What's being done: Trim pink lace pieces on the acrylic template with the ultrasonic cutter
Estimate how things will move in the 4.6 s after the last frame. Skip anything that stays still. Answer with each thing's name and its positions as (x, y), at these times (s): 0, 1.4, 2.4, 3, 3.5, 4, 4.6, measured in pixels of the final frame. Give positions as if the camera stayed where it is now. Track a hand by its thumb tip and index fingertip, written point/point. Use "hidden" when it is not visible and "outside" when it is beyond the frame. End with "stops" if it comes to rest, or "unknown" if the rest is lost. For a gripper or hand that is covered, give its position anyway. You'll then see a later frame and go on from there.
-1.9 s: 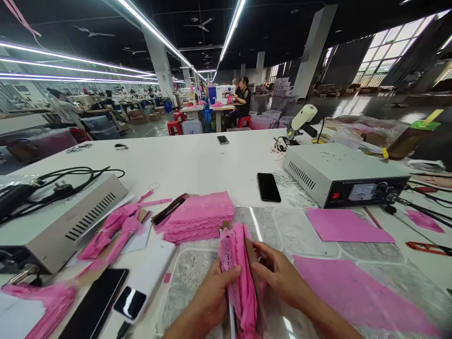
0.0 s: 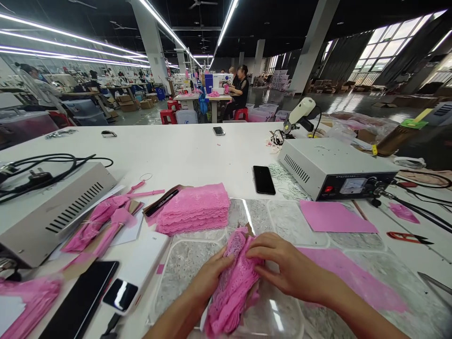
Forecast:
bundle of pink lace with cardboard backing: (233, 281) (240, 288) (243, 271) (239, 273) (236, 275) (205, 263) (200, 255)
single pink lace piece: hidden (242, 255) (244, 239) (234, 233) (227, 232) (264, 203) (276, 222)
left hand: (239, 254)/(243, 241) (253, 285)/(252, 245) (236, 268)/(230, 259) (231, 270)/(231, 252) (227, 272)/(231, 252) (201, 262)/(211, 257) (214, 253)/(218, 232)
right hand: (255, 265)/(244, 265) (249, 236)/(251, 242) (246, 225)/(249, 226) (230, 210)/(234, 212) (219, 199)/(223, 200) (256, 180)/(260, 185) (268, 220)/(269, 217)

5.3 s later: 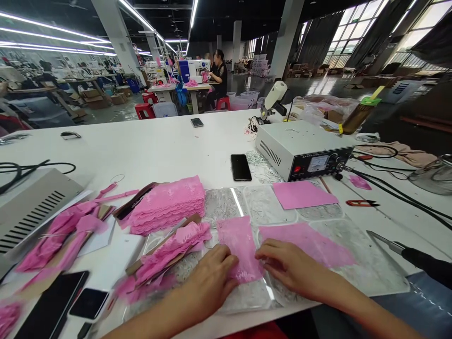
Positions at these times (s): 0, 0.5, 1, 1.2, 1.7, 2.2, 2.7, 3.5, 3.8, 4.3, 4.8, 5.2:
bundle of pink lace with cardboard backing: (168, 256) (168, 256) (168, 256) (168, 256) (168, 256) (168, 256) (168, 256) (173, 250) (165, 253) (176, 250) (179, 246) (166, 248)
single pink lace piece: (239, 248) (233, 257) (245, 262) (252, 266) (249, 271) (212, 273) (171, 270) (194, 220) (207, 222) (226, 230) (221, 229) (220, 227)
left hand: (233, 281)/(236, 273) (217, 293)/(221, 306) (236, 304)/(252, 282) (233, 296)/(243, 275) (227, 271)/(228, 274) (187, 284)/(196, 274) (139, 275)/(144, 281) (175, 248)/(177, 245) (166, 256)/(176, 257) (179, 260)/(184, 249) (181, 252)/(184, 246) (169, 245)/(168, 248)
right hand: (269, 264)/(258, 267) (262, 279)/(252, 278) (276, 286)/(262, 290) (290, 286)/(278, 291) unknown

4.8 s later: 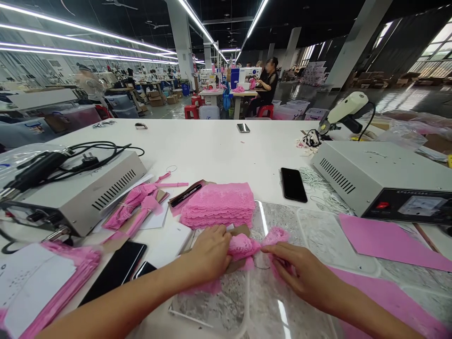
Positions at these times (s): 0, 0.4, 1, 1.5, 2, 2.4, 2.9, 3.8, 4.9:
bundle of pink lace with cardboard backing: (227, 249) (220, 247) (221, 275) (221, 279) (204, 267) (208, 264) (213, 255) stops
single pink lace piece: (278, 247) (280, 246) (211, 241) (217, 243) (231, 256) (228, 242) (227, 243) (219, 244) (301, 330)
left hand: (228, 255)/(229, 249) (220, 245)/(218, 247) (207, 284)/(226, 279) (209, 278)/(224, 278) (220, 250)/(223, 252) (221, 241)/(209, 246) (218, 241)/(214, 243) (213, 227)/(197, 236) (271, 277)/(273, 271)
right hand: (274, 258)/(260, 256) (288, 231)/(288, 243) (228, 217)/(228, 223) (232, 246)/(227, 251) (230, 253)/(218, 236) (242, 240)/(241, 247) (242, 242)/(235, 231) (235, 220)/(236, 221) (311, 292)/(297, 290)

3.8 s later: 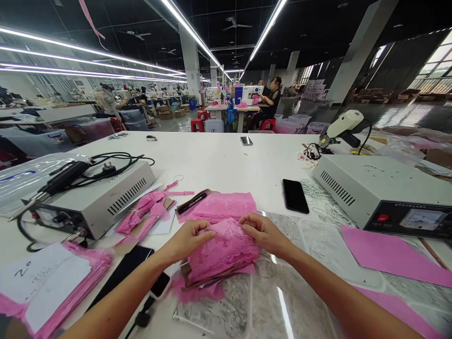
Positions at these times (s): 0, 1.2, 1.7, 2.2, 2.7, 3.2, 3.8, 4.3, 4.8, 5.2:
single pink lace piece: (223, 249) (306, 336) (306, 332) (326, 328) (348, 303) (408, 324) (390, 315) (408, 270) (418, 318) (427, 334)
left hand: (218, 232)/(203, 240) (273, 283)/(275, 278) (269, 299)/(262, 300) (288, 282)/(273, 295) (341, 255)/(350, 266) (367, 281)/(363, 289) (334, 291)/(330, 295) (357, 267)/(350, 274) (373, 322)/outside outside
right hand: (238, 226)/(240, 228) (312, 299)/(299, 297) (339, 308)/(330, 307) (359, 319)/(350, 317) (373, 337)/(361, 333) outside (413, 285)/(408, 292) outside outside outside

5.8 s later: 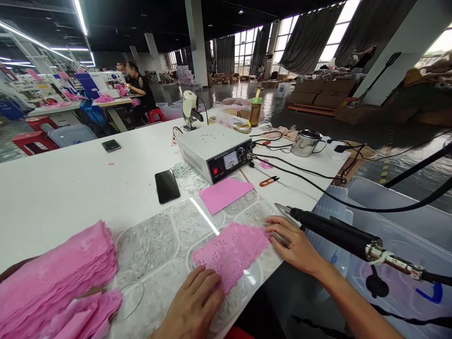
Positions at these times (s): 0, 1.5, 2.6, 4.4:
left hand: (214, 296)/(226, 294) (213, 295)/(225, 291) (196, 330)/(217, 306) unknown

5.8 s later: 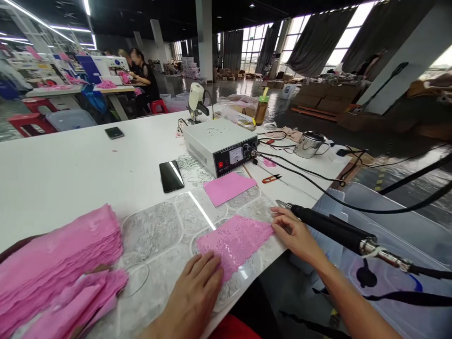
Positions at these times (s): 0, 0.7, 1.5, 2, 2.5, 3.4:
bundle of pink lace with cardboard backing: (78, 301) (78, 301) outside outside outside outside
left hand: (216, 280)/(225, 271) (214, 287)/(189, 235) outside/(55, 316) outside/(80, 337) outside outside
right hand: (272, 223)/(273, 230) (167, 259)/(176, 251) outside (99, 323)/outside (136, 300)/(132, 302) outside

